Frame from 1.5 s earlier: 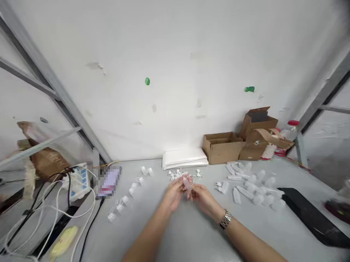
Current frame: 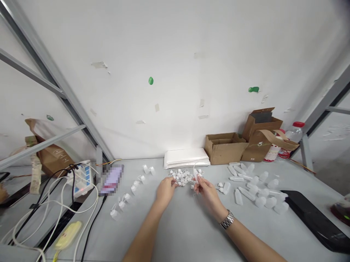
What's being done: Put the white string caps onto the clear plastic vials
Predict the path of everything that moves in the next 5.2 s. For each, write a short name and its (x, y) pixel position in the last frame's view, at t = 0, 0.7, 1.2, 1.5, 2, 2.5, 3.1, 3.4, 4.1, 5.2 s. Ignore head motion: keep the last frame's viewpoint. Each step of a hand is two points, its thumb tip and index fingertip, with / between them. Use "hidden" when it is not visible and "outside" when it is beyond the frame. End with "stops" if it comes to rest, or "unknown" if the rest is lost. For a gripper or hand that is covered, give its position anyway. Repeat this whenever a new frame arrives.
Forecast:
clear plastic vial: (196, 178) (188, 185) (188, 186) (188, 187) (189, 184) (188, 185) (189, 186) (186, 188) (185, 191) (187, 184)
white string cap: (199, 172) (187, 175) (186, 177) (185, 178) (183, 179) (182, 179) (182, 181) (180, 184) (178, 186) (182, 180)
left hand: (177, 185)/(177, 185) (182, 176)/(184, 172) (184, 178)/(183, 175) (185, 180)/(183, 178) (184, 177)/(184, 176) (183, 177)/(183, 176) (187, 182)/(186, 177) (182, 179)/(182, 182) (175, 173)/(175, 171) (175, 173)/(175, 172)
right hand: (199, 176)/(193, 181) (186, 189)/(186, 188) (187, 191)/(188, 190) (187, 192)/(187, 191) (193, 179)/(189, 191) (191, 183)/(187, 191) (189, 184)/(191, 193) (189, 190)/(190, 197) (187, 192)/(189, 199) (188, 187)/(190, 194)

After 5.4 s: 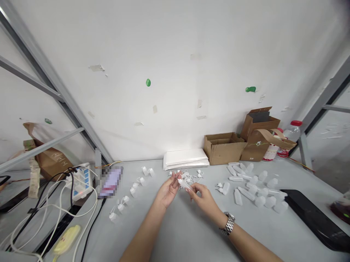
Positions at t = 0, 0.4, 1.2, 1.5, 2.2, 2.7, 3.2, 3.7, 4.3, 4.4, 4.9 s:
clear plastic vial: (186, 185) (186, 185) (186, 185) (186, 186) (155, 188) (150, 185) stops
white string cap: (180, 181) (180, 182) (181, 181) (181, 182) (156, 183) (149, 181) stops
clear plastic vial: (225, 188) (225, 188) (225, 188) (225, 188) (225, 188) (225, 188) (225, 188) (225, 188) (227, 191) (225, 189) (210, 173)
left hand: (174, 175)/(175, 174) (175, 175)/(175, 174) (174, 173)/(178, 173) (178, 175)/(179, 175) (112, 227)/(83, 225) (105, 239)/(89, 230) (183, 210)/(186, 202) (190, 192)/(191, 187) (197, 187)/(198, 182) (197, 186)/(198, 185) (191, 175)/(188, 178)
right hand: (187, 188)/(190, 196) (187, 188)/(190, 196) (188, 186)/(190, 195) (188, 188)/(190, 196) (156, 187)/(158, 189) (152, 185)/(153, 180) (231, 188)/(231, 187) (242, 199)/(236, 195) (231, 195)/(227, 189) (232, 196)/(227, 190) (212, 176)/(210, 174)

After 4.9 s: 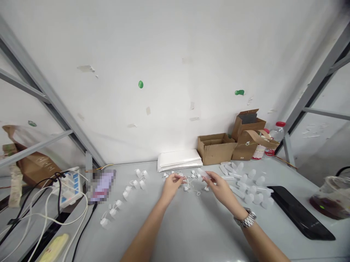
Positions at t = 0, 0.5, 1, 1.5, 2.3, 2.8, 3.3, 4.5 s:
clear plastic vial: (203, 173) (183, 179) (182, 182) (182, 183) stops
left hand: (185, 176)/(181, 179) (175, 174)/(176, 171) (176, 175)/(177, 172) (178, 176)/(180, 174) (181, 178)/(183, 176) (181, 178)/(185, 177) (181, 179)/(185, 178) (181, 177)/(184, 175)
right hand: (204, 176)/(203, 175) (183, 182)/(182, 182) (182, 185)/(180, 185) (181, 186)/(179, 184) (183, 186)/(182, 185) (185, 188)/(183, 185) (185, 183)/(183, 193) (186, 189)/(185, 189)

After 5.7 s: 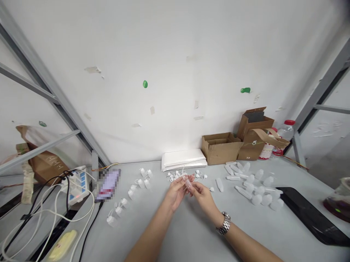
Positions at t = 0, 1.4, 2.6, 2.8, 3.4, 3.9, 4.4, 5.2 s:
clear plastic vial: (189, 184) (201, 173) (192, 180) (188, 184) (189, 186) (189, 184) (188, 182) (191, 184)
white string cap: (184, 176) (198, 168) (188, 173) (185, 176) (184, 177) (183, 178) (181, 178) (185, 179)
left hand: (187, 178)/(189, 177) (179, 174)/(178, 170) (181, 175)/(180, 172) (182, 175)/(182, 175) (186, 179)/(186, 181) (185, 177)/(187, 175) (183, 177)/(185, 173) (188, 182)/(188, 185)
right hand: (188, 185)/(186, 188) (198, 175)/(198, 174) (191, 183)/(193, 183) (187, 189)/(190, 188) (192, 189)/(191, 191) (192, 180)/(187, 190) (190, 183)/(189, 185) (193, 178)/(195, 192)

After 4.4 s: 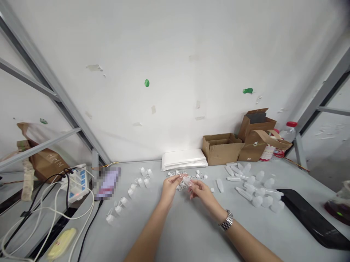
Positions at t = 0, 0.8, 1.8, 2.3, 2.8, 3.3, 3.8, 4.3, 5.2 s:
left hand: (183, 177)/(186, 174) (188, 183)/(188, 185) (177, 171)/(180, 170) (177, 173)/(179, 172) (179, 174)/(182, 173) (179, 174)/(182, 173) (179, 174)/(182, 173) (180, 175)/(182, 174) (183, 184)/(182, 179)
right hand: (190, 184)/(189, 186) (193, 178)/(195, 192) (196, 178)/(194, 185) (194, 179)/(192, 189) (195, 179)/(193, 189) (194, 179)/(193, 189) (195, 179)/(192, 189) (193, 179)/(193, 190) (189, 185)/(185, 196)

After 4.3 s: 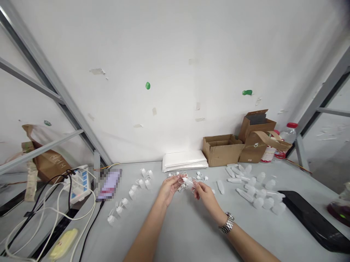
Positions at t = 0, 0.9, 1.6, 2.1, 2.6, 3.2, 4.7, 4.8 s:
clear plastic vial: (190, 183) (184, 186) (140, 196) (144, 193) stops
white string cap: (185, 180) (179, 184) (140, 192) (143, 190) stops
clear plastic vial: (220, 187) (220, 187) (220, 187) (220, 187) (220, 187) (222, 188) (202, 181) (202, 182)
left hand: (180, 176)/(183, 175) (184, 185)/(182, 180) (144, 193)/(141, 189) (146, 193)/(143, 189) (146, 200)/(142, 197) (188, 191)/(181, 173) (177, 174)/(178, 172) (178, 176)/(180, 172)
right hand: (194, 180)/(193, 191) (189, 186)/(186, 197) (184, 194)/(182, 193) (184, 194)/(182, 193) (184, 194)/(182, 194) (220, 183)/(225, 185) (199, 179)/(200, 179) (199, 179)/(199, 178)

